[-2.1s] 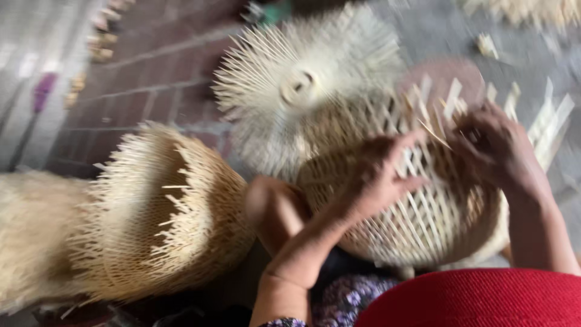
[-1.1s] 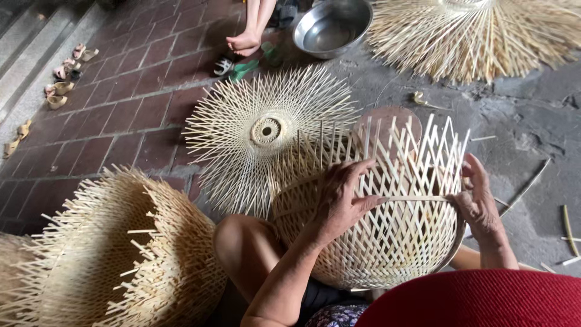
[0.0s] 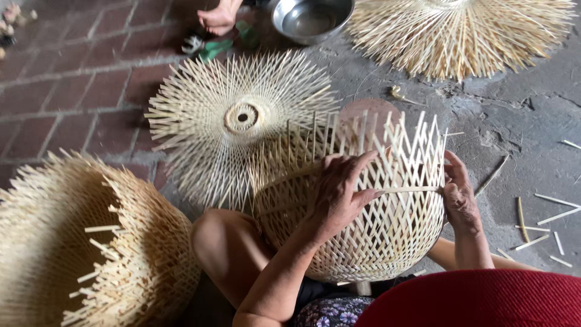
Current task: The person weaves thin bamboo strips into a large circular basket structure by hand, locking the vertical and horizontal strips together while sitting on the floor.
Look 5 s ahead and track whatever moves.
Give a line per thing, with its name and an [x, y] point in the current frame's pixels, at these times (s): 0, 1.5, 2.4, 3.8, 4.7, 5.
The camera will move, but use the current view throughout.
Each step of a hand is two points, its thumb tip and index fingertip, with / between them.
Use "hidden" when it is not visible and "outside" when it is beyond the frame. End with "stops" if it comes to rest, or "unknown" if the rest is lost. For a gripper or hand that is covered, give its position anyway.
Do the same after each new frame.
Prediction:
open-weave bamboo basket: [352, 200] [344, 196] [354, 198] [376, 179] [360, 186] [385, 186]
left hand: [383, 195]/[372, 154] [394, 190]/[391, 157] [383, 196]/[373, 154] [339, 180]/[320, 137] [316, 181]/[305, 147] [346, 183]/[351, 154]
right hand: [451, 190]/[445, 152] [444, 177]/[436, 159] [456, 183]/[451, 174] [552, 280]/[570, 294] [572, 281]/[578, 276] [565, 225]/[569, 213]

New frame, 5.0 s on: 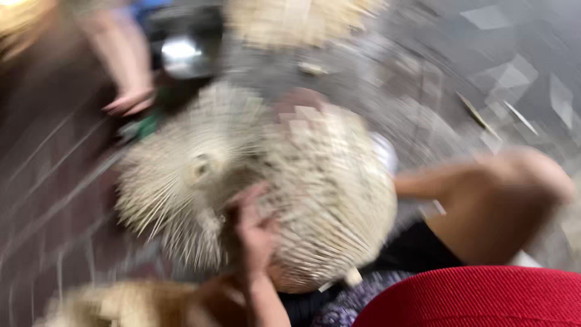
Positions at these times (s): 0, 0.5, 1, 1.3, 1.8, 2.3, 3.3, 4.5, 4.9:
open-weave bamboo basket: [313, 195] [292, 228] [288, 231] [289, 232] [290, 233] [288, 232] [278, 232] [292, 231] [289, 228]
long thin bamboo strip: hidden hidden [372, 156] [359, 160] [366, 165] [371, 159] [330, 166] [304, 164] [312, 170]
left hand: [279, 212]/[264, 189] [296, 213]/[266, 190] [290, 212]/[271, 196] [284, 207]/[277, 208] [288, 210]/[280, 212] [298, 219]/[275, 202] [301, 224]/[253, 193] [310, 222]/[260, 192] [313, 224]/[264, 197]
right hand: [524, 116]/[520, 102] [441, 118]/[433, 123] [324, 187]/[320, 183] [318, 197]/[311, 191] [328, 196]/[323, 187] [351, 169]/[352, 166] [339, 171]/[339, 166] [299, 182]/[302, 167] [301, 176]/[290, 168]

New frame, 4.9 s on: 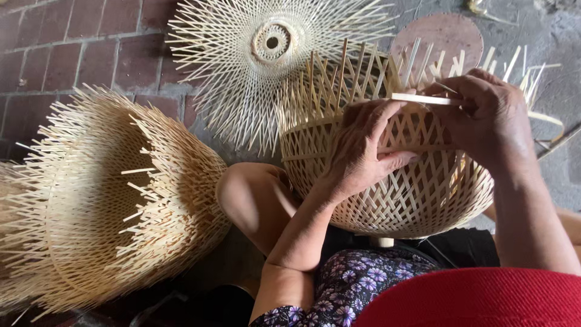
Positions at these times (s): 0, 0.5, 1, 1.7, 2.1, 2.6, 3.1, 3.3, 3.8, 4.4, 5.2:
open-weave bamboo basket: [395, 150] [390, 140] [387, 135] [387, 135] [387, 135] [384, 135] [383, 136] [384, 136] [382, 139] [383, 148] [387, 145]
long thin bamboo strip: [458, 103] [488, 109] [469, 112] [466, 110] [460, 110] [449, 114] [440, 124] [439, 130] [436, 125] [439, 112] [437, 108]
left hand: [417, 161]/[402, 100] [414, 157]/[394, 90] [416, 160]/[396, 88] [417, 163]/[399, 89] [417, 163]/[399, 88] [414, 162]/[397, 91] [412, 161]/[395, 91] [412, 164]/[394, 91] [412, 165]/[394, 96] [412, 158]/[396, 90] [413, 166]/[393, 97]
right hand: [435, 102]/[431, 85] [501, 119]/[511, 108] [486, 119]/[494, 123] [484, 112]/[498, 115] [470, 104]/[484, 112] [468, 124]/[478, 128] [455, 132]/[465, 142] [450, 137]/[460, 145] [452, 137]/[459, 141] [436, 119]/[450, 130] [440, 107]/[447, 105]

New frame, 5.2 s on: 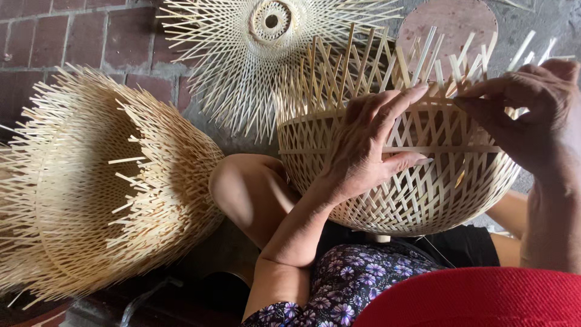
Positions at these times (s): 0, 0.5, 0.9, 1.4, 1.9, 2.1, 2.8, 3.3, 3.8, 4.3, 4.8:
long thin bamboo strip: [458, 102] [457, 110] [461, 107] [456, 109] [442, 119] [444, 112] [463, 111] [457, 114] [454, 116] [452, 115] [452, 109]
left hand: [427, 166]/[415, 90] [430, 166]/[417, 90] [428, 165]/[415, 89] [427, 164]/[418, 90] [427, 163]/[415, 86] [427, 165]/[417, 84] [429, 163]/[410, 84] [421, 120]/[405, 60] [402, 110]/[392, 56] [403, 110]/[390, 57] [405, 108]/[393, 61]
right hand: [462, 101]/[470, 100] [472, 101]/[474, 99] [472, 116]/[480, 113] [465, 114]/[476, 117] [451, 128]/[462, 138] [455, 121]/[465, 131] [469, 119]/[480, 123] [459, 119]/[471, 129] [459, 122]/[472, 133] [461, 120]/[473, 124] [458, 110]/[466, 107]

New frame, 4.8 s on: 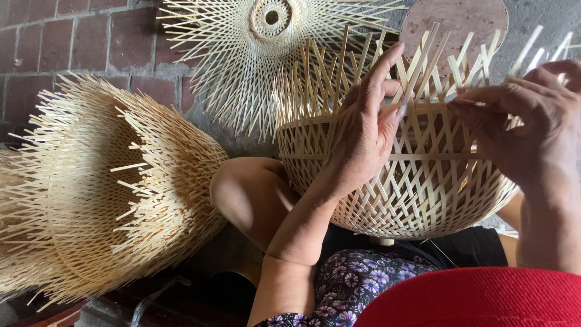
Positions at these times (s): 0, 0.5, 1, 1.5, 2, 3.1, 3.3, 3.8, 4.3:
open-weave bamboo basket: [401, 145] [404, 142] [403, 141] [402, 139] [401, 139] [403, 137] [403, 137] [404, 138] [423, 139]
long thin bamboo strip: [452, 107] [450, 109] [446, 111] [498, 100] [492, 100] [466, 108] [462, 108] [460, 107] [535, 105]
left hand: [403, 109]/[387, 63] [407, 108]/[391, 57] [408, 104]/[391, 58] [410, 104]/[388, 57] [409, 105]/[388, 57] [388, 100]/[376, 51] [388, 103]/[375, 51] [414, 114]/[416, 60] [411, 113]/[418, 69]
right hand: [459, 108]/[467, 105] [458, 108]/[461, 104] [452, 108]/[458, 103] [457, 134]/[470, 130] [457, 129]/[473, 130] [471, 104]/[475, 106] [470, 104]/[475, 107] [464, 106]/[472, 98] [471, 119]/[480, 103]

